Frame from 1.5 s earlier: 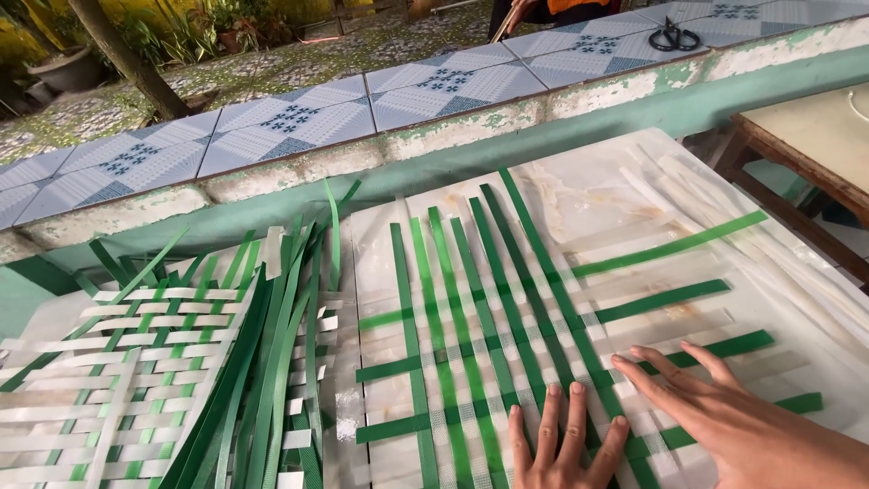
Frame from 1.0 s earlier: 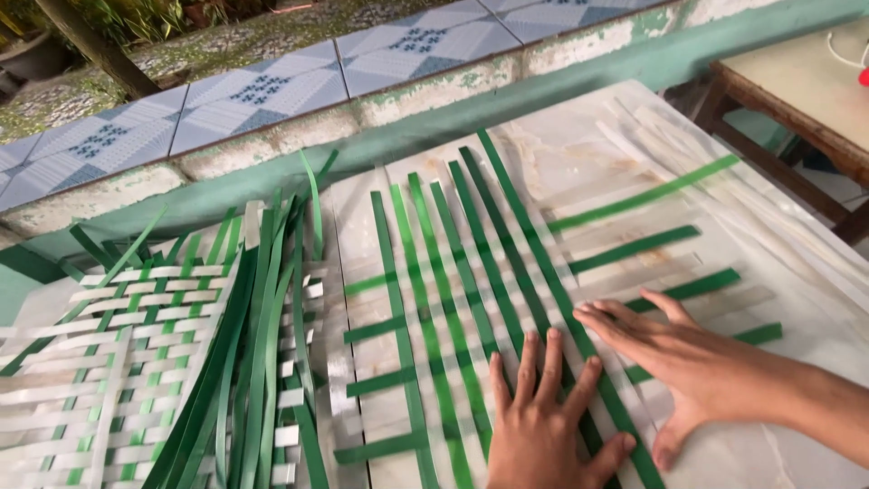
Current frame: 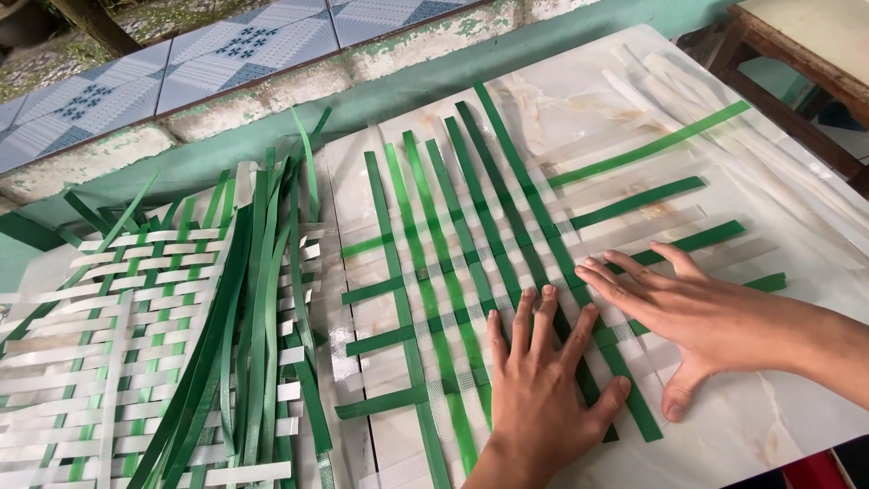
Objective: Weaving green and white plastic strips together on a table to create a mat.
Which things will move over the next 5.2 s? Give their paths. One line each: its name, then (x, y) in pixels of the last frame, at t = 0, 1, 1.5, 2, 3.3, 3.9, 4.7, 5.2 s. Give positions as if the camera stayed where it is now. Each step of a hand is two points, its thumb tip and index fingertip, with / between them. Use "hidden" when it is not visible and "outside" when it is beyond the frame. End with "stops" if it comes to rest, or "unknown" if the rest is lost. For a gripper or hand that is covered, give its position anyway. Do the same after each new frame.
left hand: (628, 381)/(597, 303) (646, 394)/(597, 307) (646, 398)/(601, 305) (633, 383)/(595, 301) (647, 390)/(582, 302) (617, 339)/(559, 281) (547, 320)/(536, 296) (597, 351)/(543, 294)
right hand: (669, 429)/(585, 266) (661, 438)/(580, 277) (632, 395)/(582, 243) (605, 134)/(591, 178) (632, 139)/(602, 192) (648, 133)/(620, 152) (505, 206)/(521, 162) outside

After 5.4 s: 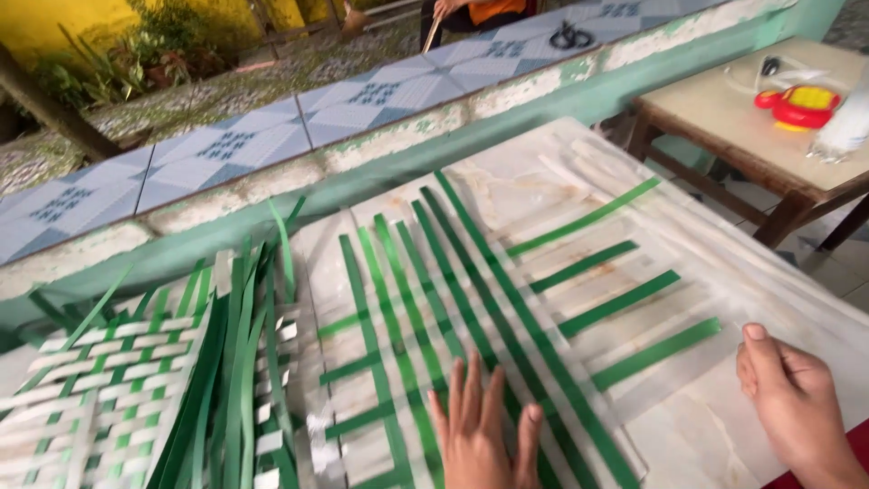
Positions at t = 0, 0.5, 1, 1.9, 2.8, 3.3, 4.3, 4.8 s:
left hand: (537, 407)/(499, 371) outside/(314, 445) (352, 463)/(357, 431) outside outside/(434, 487) outside/(430, 486) outside/(441, 474) unknown
right hand: (759, 327)/(768, 388) (622, 371)/(623, 342) (601, 347)/(599, 346) (551, 485)/(510, 405) (547, 484)/(506, 418) (552, 471)/(504, 420) (547, 459)/(509, 409) outside/(503, 415)

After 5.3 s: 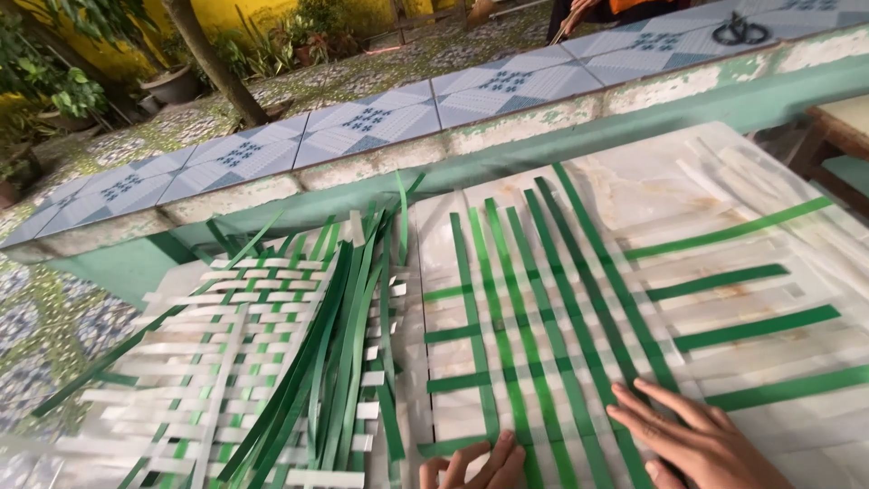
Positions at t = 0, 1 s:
right hand: (642, 453)/(597, 408) (716, 451)/(678, 373)

